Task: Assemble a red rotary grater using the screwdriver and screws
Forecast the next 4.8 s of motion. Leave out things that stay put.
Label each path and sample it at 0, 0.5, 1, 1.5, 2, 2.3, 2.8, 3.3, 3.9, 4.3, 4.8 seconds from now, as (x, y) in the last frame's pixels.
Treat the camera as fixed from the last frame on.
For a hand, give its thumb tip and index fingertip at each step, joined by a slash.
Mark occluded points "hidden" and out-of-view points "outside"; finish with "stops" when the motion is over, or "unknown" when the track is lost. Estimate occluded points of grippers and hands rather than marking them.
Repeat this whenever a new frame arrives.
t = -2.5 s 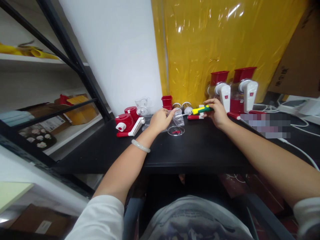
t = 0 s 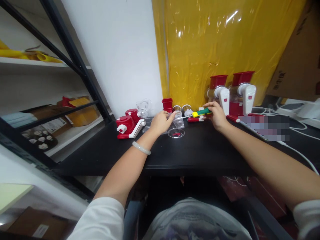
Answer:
right hand: (207, 109)/(206, 106) (208, 104)/(206, 107) (206, 107)/(206, 105) (208, 103)/(205, 108) (208, 109)/(206, 106) (207, 108)/(207, 106) (206, 103)/(206, 107) (208, 109)/(206, 105) (205, 103)/(206, 108) (208, 101)/(207, 110) (209, 99)/(208, 108)

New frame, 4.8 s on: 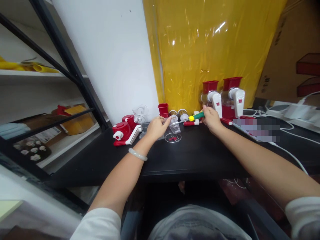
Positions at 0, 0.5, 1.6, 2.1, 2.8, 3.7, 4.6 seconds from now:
yellow and green screwdriver: (194, 117) (199, 112) (189, 123) (189, 124) (188, 128) (188, 130) (187, 130)
clear plastic grater housing: (172, 128) (160, 115) (163, 119) (162, 117) (162, 118) (162, 118) (162, 115)
red grater base with white knob: (121, 131) (121, 131) (121, 131) (121, 131) (121, 131) (119, 133) (155, 135)
left hand: (171, 117)/(168, 127) (148, 107)/(157, 113) (163, 116)/(162, 120) (162, 120)/(157, 125) (113, 112)/(112, 113) (126, 129)/(108, 122) (163, 134)/(152, 124)
right hand: (202, 104)/(201, 113) (211, 100)/(208, 109) (189, 122)/(196, 121) (189, 123)/(196, 122) (190, 129)/(195, 126) (190, 133)/(193, 129) (172, 104)/(173, 112)

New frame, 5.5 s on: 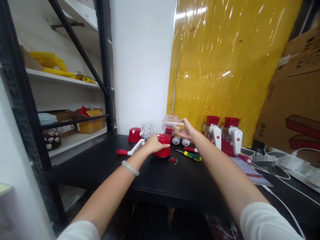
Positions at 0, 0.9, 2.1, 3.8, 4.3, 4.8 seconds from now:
clear plastic grater housing: (173, 125) (164, 126) (166, 131) (168, 134) (169, 132) (169, 130)
left hand: (169, 146)/(161, 138) (152, 123)/(165, 128) (169, 141)/(162, 129) (170, 145)/(160, 131) (170, 144)/(160, 131) (167, 138)/(161, 132)
right hand: (180, 119)/(177, 123) (173, 124)/(175, 120) (160, 120)/(161, 116) unknown

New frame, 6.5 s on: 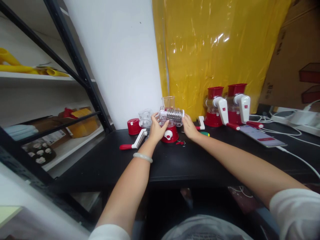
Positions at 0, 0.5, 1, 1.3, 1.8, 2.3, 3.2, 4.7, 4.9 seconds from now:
white crank handle with red grip: (202, 124) (202, 124) (202, 124) (202, 124) (202, 124) (202, 124) (201, 123) (178, 114) (168, 123)
left hand: (168, 122)/(159, 114) (168, 122)/(159, 114) (169, 122)/(159, 114) (169, 122)/(160, 114) (157, 115)/(157, 114) (157, 115)/(158, 114) (156, 113)/(156, 114) (156, 110)/(157, 115) (153, 110)/(157, 114)

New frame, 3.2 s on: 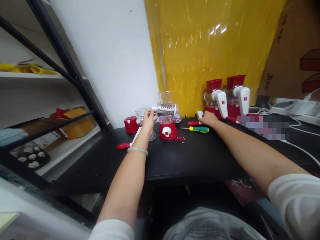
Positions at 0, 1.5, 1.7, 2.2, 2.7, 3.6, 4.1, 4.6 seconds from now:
white crank handle with red grip: (200, 118) (176, 109) (166, 119) (163, 123) (162, 125) (157, 123) (148, 120) (150, 112)
left hand: (153, 109)/(153, 111) (153, 106)/(154, 111) (150, 106)/(155, 111) (155, 110)/(155, 110) (152, 108)/(156, 111) (144, 107)/(150, 110) (145, 107)/(147, 110) (152, 109)/(149, 106)
right hand: (199, 119)/(204, 116) (176, 118)/(179, 108) (169, 127)/(171, 117) (164, 131)/(165, 122) (171, 121)/(172, 118) (173, 117)/(173, 115) (174, 117)/(176, 116) (175, 114)/(175, 115)

